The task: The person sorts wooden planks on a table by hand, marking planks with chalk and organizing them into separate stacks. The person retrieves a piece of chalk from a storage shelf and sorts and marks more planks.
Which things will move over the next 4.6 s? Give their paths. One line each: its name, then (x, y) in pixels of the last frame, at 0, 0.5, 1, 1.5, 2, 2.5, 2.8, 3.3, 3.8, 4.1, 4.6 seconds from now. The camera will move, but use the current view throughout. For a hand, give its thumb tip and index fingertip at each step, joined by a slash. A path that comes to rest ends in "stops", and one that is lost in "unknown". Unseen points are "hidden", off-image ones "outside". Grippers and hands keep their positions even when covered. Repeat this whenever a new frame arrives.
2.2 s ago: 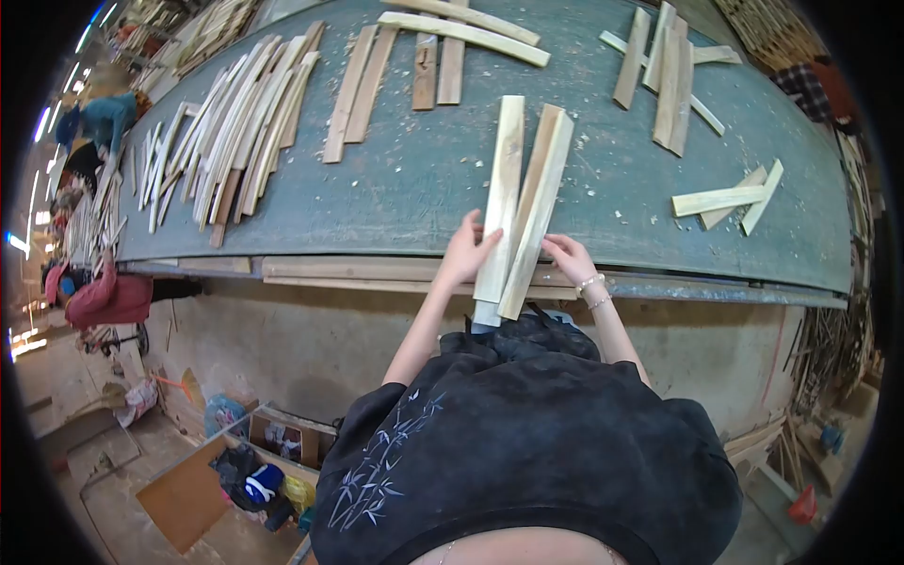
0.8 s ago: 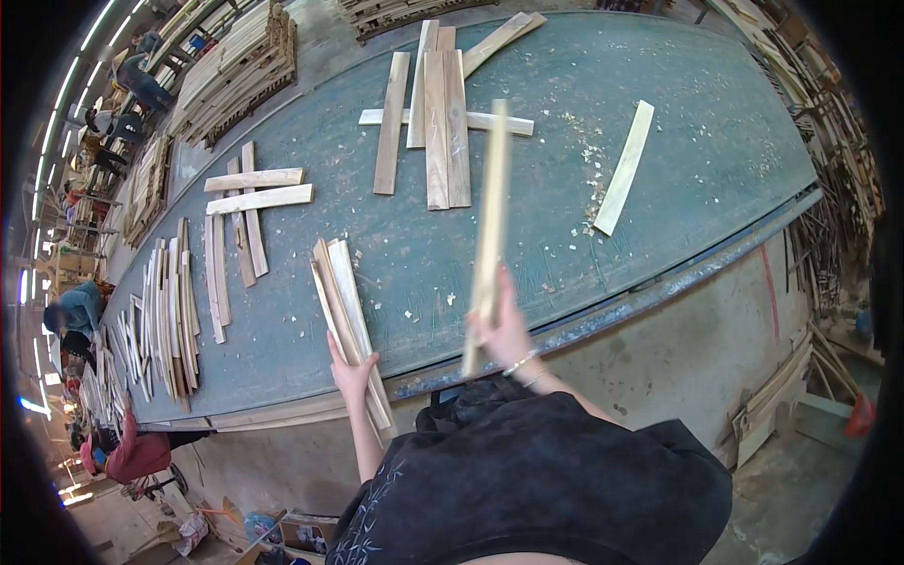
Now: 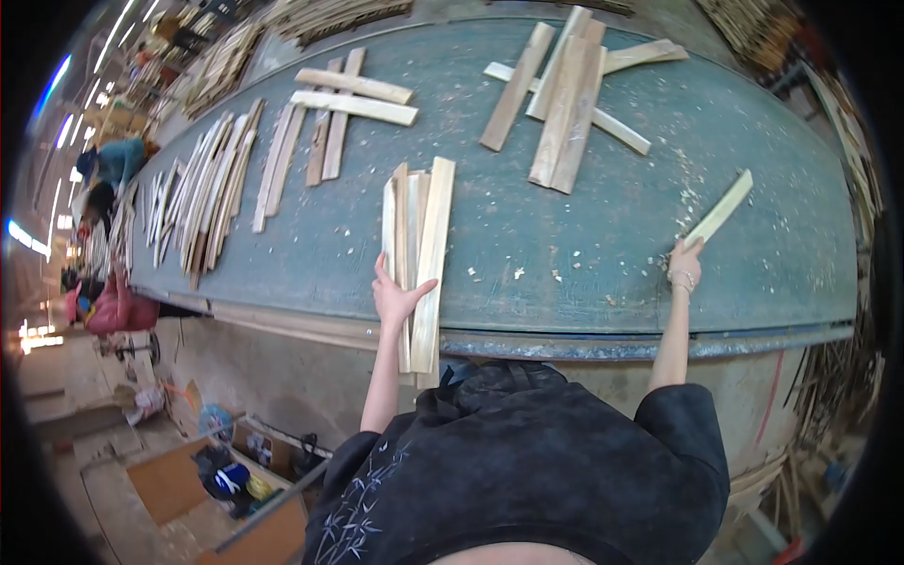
bundle of wooden planks: (414, 268) (406, 280) (394, 266) stops
pale wooden plank: (718, 213) (435, 252) (444, 252) stops
chalk-marked wooden plank: (271, 167) (271, 167) (271, 167) (271, 167) (239, 184) (224, 186) (226, 147) stops
chalk-marked brown plank: (285, 158) (285, 158) (285, 158) (285, 158) (257, 162) (209, 196) (192, 182) (162, 179) stops
pair of wooden planks: hidden hidden hidden hidden hidden hidden hidden (213, 212) (192, 232) (195, 244) (273, 262)
left hand: (433, 284)/(377, 255) (385, 272)/(381, 269) (270, 350)/(264, 340) (242, 257)/(233, 245) (218, 221)/(232, 221) (211, 223)/(223, 223) (214, 194)/(231, 194) (211, 261)/(199, 246) (192, 268)/(201, 268) (206, 261)/(203, 252) (211, 245)/(205, 230)
right hand: (676, 240)/(700, 242) (437, 349)/(445, 313) (391, 274)/(400, 261) (257, 215)/(268, 191) (251, 203)/(261, 182) (229, 213)/(236, 222) (225, 198)/(240, 204) (257, 239)/(272, 227) (205, 246)/(209, 251) (196, 262)/(208, 259) (286, 276)/(290, 264)

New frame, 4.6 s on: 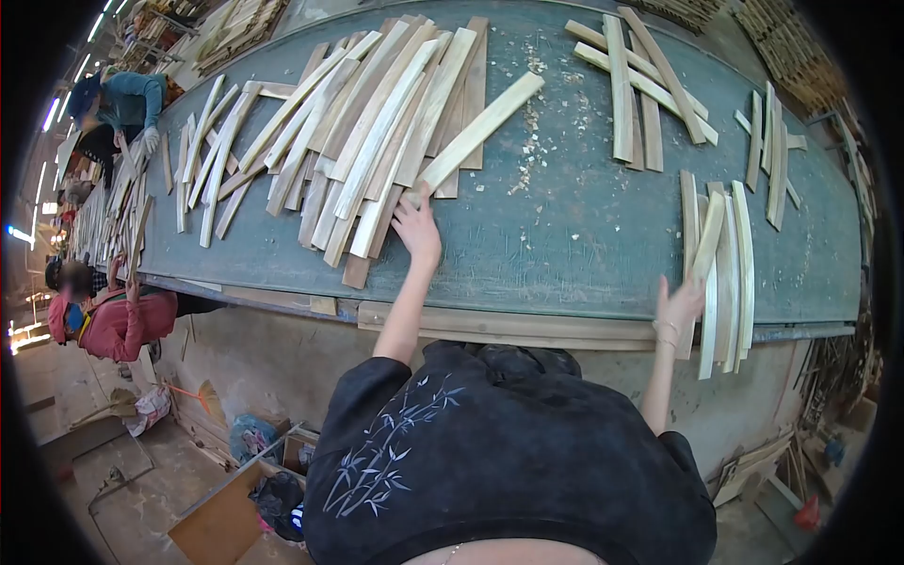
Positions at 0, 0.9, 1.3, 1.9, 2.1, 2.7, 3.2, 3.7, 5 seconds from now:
pale wooden plank: (477, 133) (512, 191) (556, 194) (678, 266) stops
pale wooden plank: hidden (401, 147) (391, 162) (462, 209) (570, 219) (662, 276) stops
brown wooden plank: hidden hidden hidden (427, 190) (427, 190) (458, 222) (484, 226) (470, 219) (539, 310)
left hand: (424, 211)/(418, 183) (379, 230)/(359, 210) (370, 229)/(366, 216) (460, 291)/(464, 317) (424, 258)/(407, 249) (480, 294)/(490, 297) (461, 279)/(453, 279) (438, 258)/(486, 268) (528, 348)/(525, 342)
right hand: (662, 280)/(691, 270) (524, 280)/(551, 240) (558, 292)/(580, 266) (472, 251)/(458, 261) (559, 288)/(565, 289) (478, 228)/(454, 248) (514, 233)/(465, 248) (527, 244)/(487, 233) (541, 383)/(541, 379)

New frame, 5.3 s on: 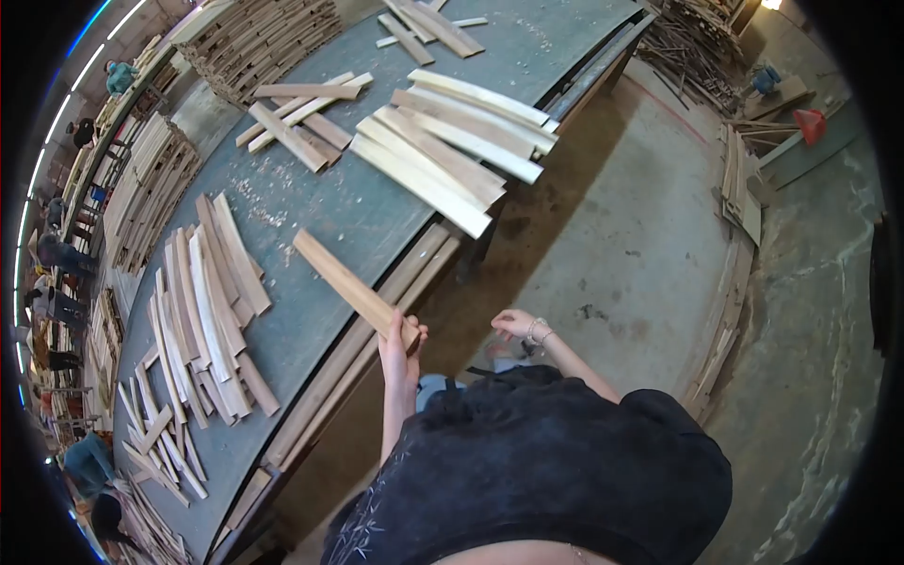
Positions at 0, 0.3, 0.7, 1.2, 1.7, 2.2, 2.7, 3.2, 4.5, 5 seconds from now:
brown wooden plank: (353, 288) (422, 316) (421, 466) outside outside outside outside outside outside outside
left hand: (397, 311)/(401, 314) (480, 346)/(475, 346) (503, 490)/(488, 487) outside outside outside outside outside outside outside
right hand: (494, 321)/(494, 322) (586, 339)/(587, 342) (570, 398)/(578, 411) (442, 430)/(459, 435) (380, 563)/(392, 553) outside outside outside outside outside

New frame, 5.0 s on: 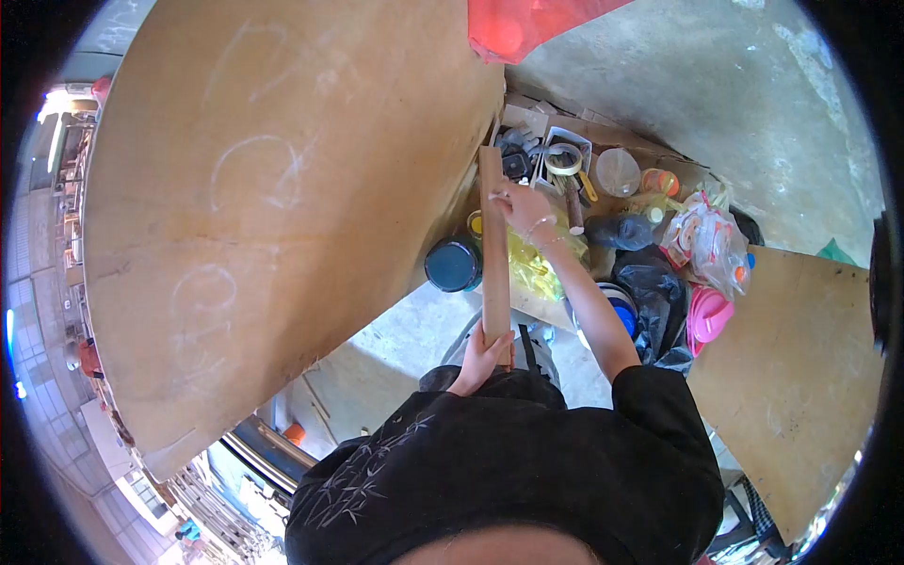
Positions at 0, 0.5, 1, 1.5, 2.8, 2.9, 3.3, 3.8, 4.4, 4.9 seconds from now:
brown wooden plank: (494, 251) (499, 245) (548, 303) (350, 432) (178, 390) (162, 391) (175, 401) stops
light tan wooden plank: hidden hidden hidden hidden (223, 490) (223, 490) (223, 479) (197, 458) stops
whitish wooden plank: hidden hidden hidden hidden (270, 510) (270, 510) (270, 510) (270, 510) (238, 496) (232, 477)
white chalk stick: (499, 196) (406, 333) (303, 493) outside (168, 403) (156, 397) (139, 395) (161, 418) (198, 452) (219, 463)
left hand: (512, 333)/(503, 325) (512, 327)/(504, 319) (498, 397)/(496, 382) (379, 489)/(376, 482) (182, 428)/(190, 429) (206, 463)/(212, 471) (214, 461)/(222, 469) (205, 468)/(216, 479) (229, 495)/(230, 488) (242, 489)/(253, 496)
right hand: (495, 198)/(498, 193) (525, 250)/(528, 248) (588, 409)/(575, 395) outside (164, 403)/(166, 399) (154, 400)/(155, 397) (138, 395)/(139, 393) (151, 400)/(153, 398) (197, 451)/(202, 452) (219, 467)/(222, 469)

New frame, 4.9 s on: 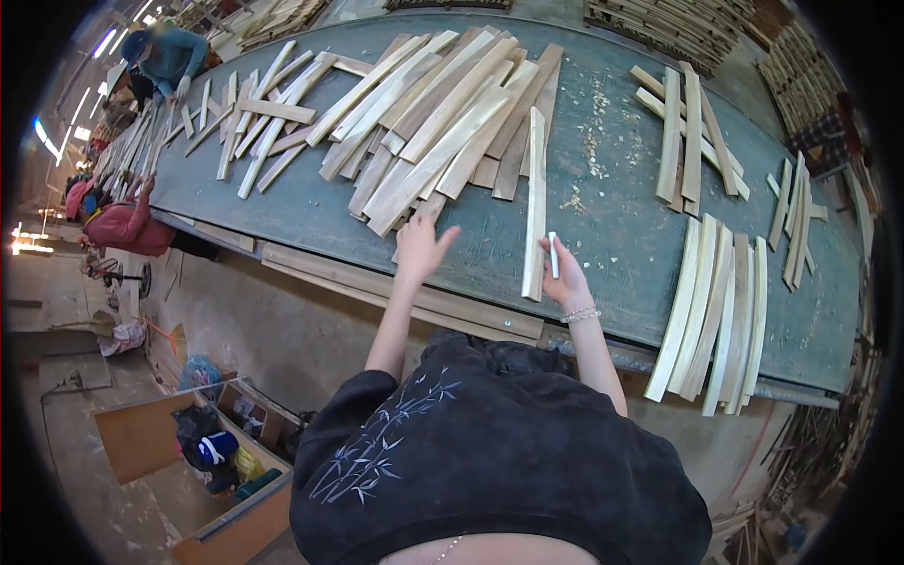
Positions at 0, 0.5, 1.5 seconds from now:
whitish wooden plank: (535, 202) (614, 232) (666, 315)
pale wooden plank: (435, 155) (435, 155) (516, 187)
white chalk stick: (554, 254) (549, 246) (539, 229)
left hand: (457, 233)/(438, 215) (405, 213)/(395, 198) (487, 255)/(480, 254)
right hand: (557, 237)/(543, 241) (617, 282)/(606, 271) (540, 226)/(525, 240)

